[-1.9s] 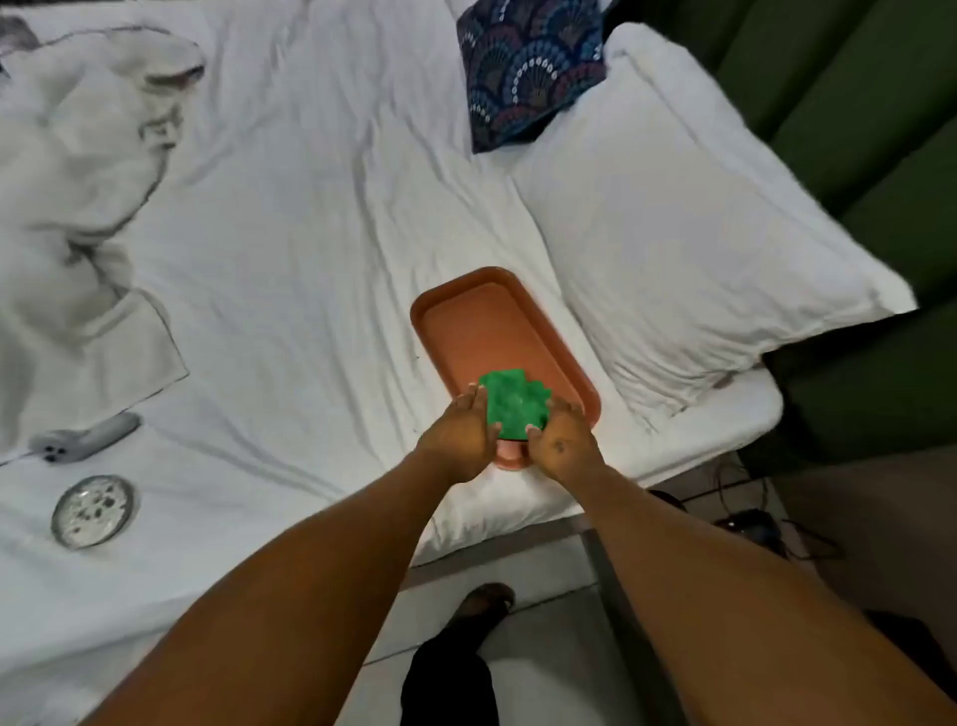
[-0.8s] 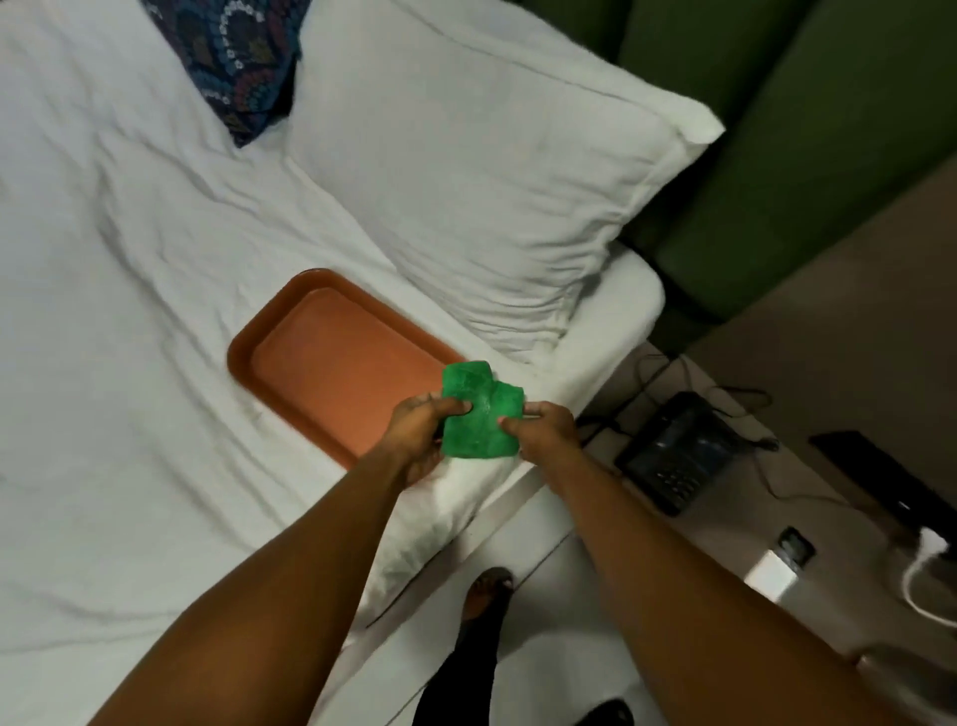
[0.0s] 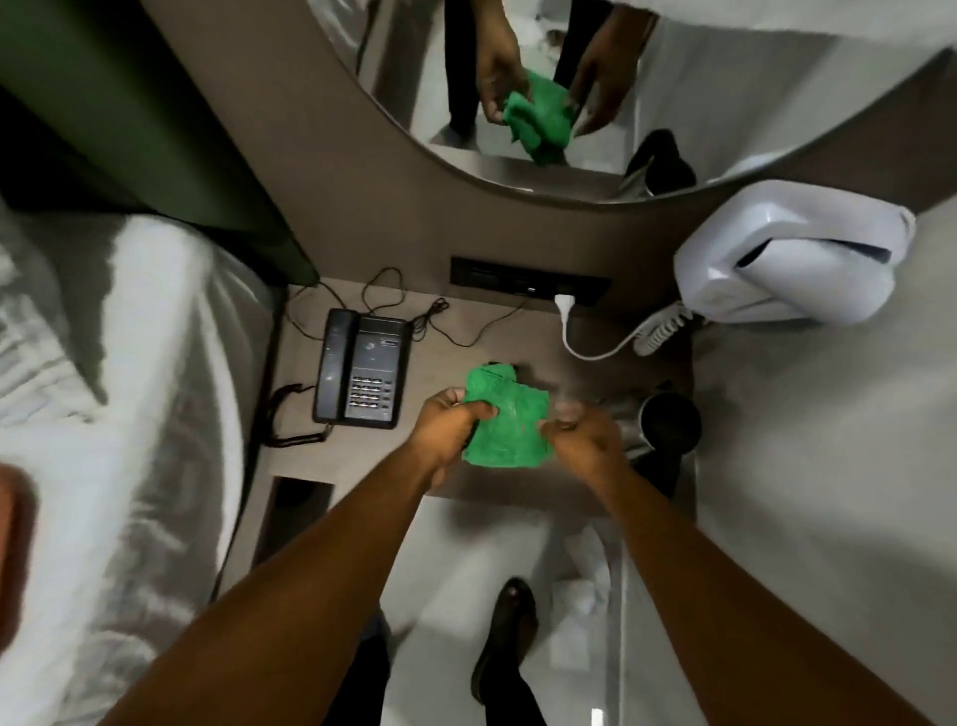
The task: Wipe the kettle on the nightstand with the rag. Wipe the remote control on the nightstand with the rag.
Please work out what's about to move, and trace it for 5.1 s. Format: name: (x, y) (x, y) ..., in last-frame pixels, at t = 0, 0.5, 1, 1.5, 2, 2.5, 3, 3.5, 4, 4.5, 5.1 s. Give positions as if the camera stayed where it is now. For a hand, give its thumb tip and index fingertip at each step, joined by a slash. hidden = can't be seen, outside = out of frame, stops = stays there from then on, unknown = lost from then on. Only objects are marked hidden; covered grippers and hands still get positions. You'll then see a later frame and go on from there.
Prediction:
green rag: (505, 418) (576, 416) (604, 424) (611, 436) (630, 396) (619, 392) (623, 425) (541, 446) (505, 452) (487, 373) (487, 380)
left hand: (495, 419)/(491, 402) (576, 422)/(567, 412) (606, 427)/(607, 416) (615, 426)/(605, 418) (627, 391)/(617, 384) (620, 382)/(617, 380) (644, 422)/(624, 406) (525, 446)/(535, 425) (488, 446)/(501, 432) (511, 445)/(484, 423) (509, 442)/(483, 433)
right hand: (556, 418)/(561, 410) (670, 382)/(674, 368) (670, 382)/(671, 368) (672, 380)/(671, 367) (672, 381)/(670, 366) (671, 380)/(671, 368) (674, 381)/(672, 366) (631, 376)/(656, 337) (498, 449)/(497, 432) (505, 395)/(492, 365) (504, 398)/(490, 378)

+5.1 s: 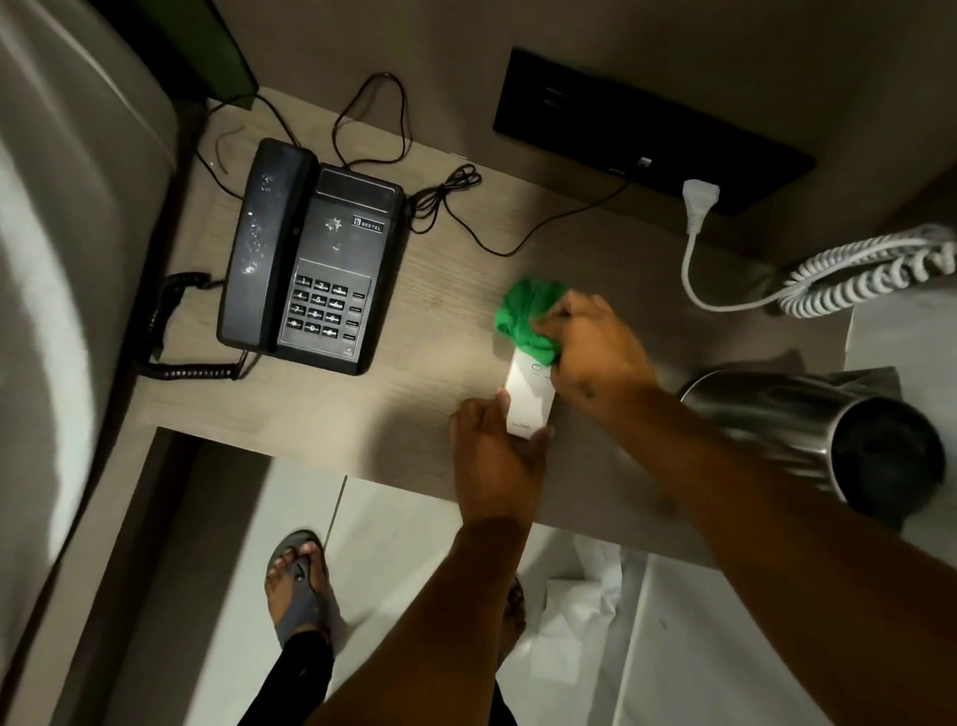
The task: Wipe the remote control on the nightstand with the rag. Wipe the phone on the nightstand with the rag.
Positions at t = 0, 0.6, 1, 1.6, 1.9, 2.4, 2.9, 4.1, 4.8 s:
green rag: (531, 317) (541, 265) (519, 356) (517, 368) (560, 358) (339, 156) (328, 248) (318, 248) (356, 299)
left hand: (550, 425)/(509, 402) (551, 429)/(508, 402) (539, 434)/(511, 411) (531, 436)/(514, 411) (525, 455)/(459, 397) (365, 366)/(208, 316) (357, 350)/(220, 310) (356, 354)/(228, 315) (362, 352)/(228, 313)
right hand: (554, 353)/(535, 315) (563, 305)/(552, 274) (529, 385)/(534, 350) (520, 408)/(523, 370) (556, 367)/(549, 345) (375, 219)/(363, 158) (345, 308)/(320, 264) (339, 310)/(318, 263) (375, 352)/(343, 319)

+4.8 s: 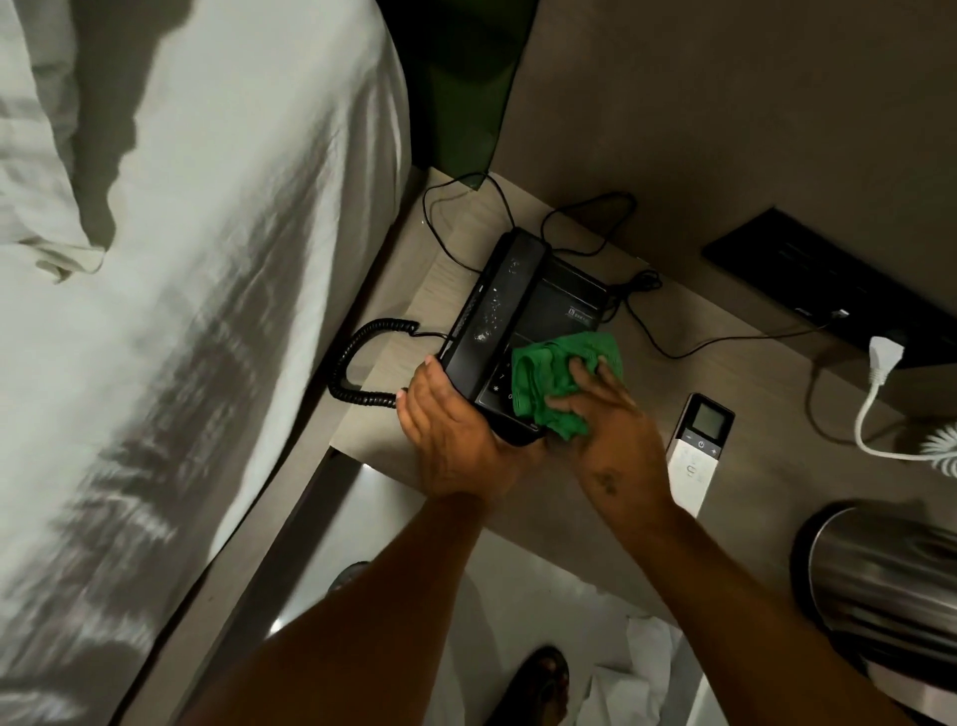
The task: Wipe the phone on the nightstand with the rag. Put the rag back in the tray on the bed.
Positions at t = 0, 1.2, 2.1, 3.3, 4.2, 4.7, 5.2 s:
green rag: (562, 380) (495, 287) (492, 283) (551, 378) (570, 410) outside outside
left hand: (549, 427)/(428, 363) (537, 421)/(433, 364) (539, 423)/(432, 361) (542, 427)/(431, 366) (470, 423)/(450, 387) outside outside
right hand: (570, 432)/(546, 396) (506, 336)/(472, 292) (505, 310)/(484, 273) (564, 411)/(538, 358) (597, 434)/(593, 362) outside outside

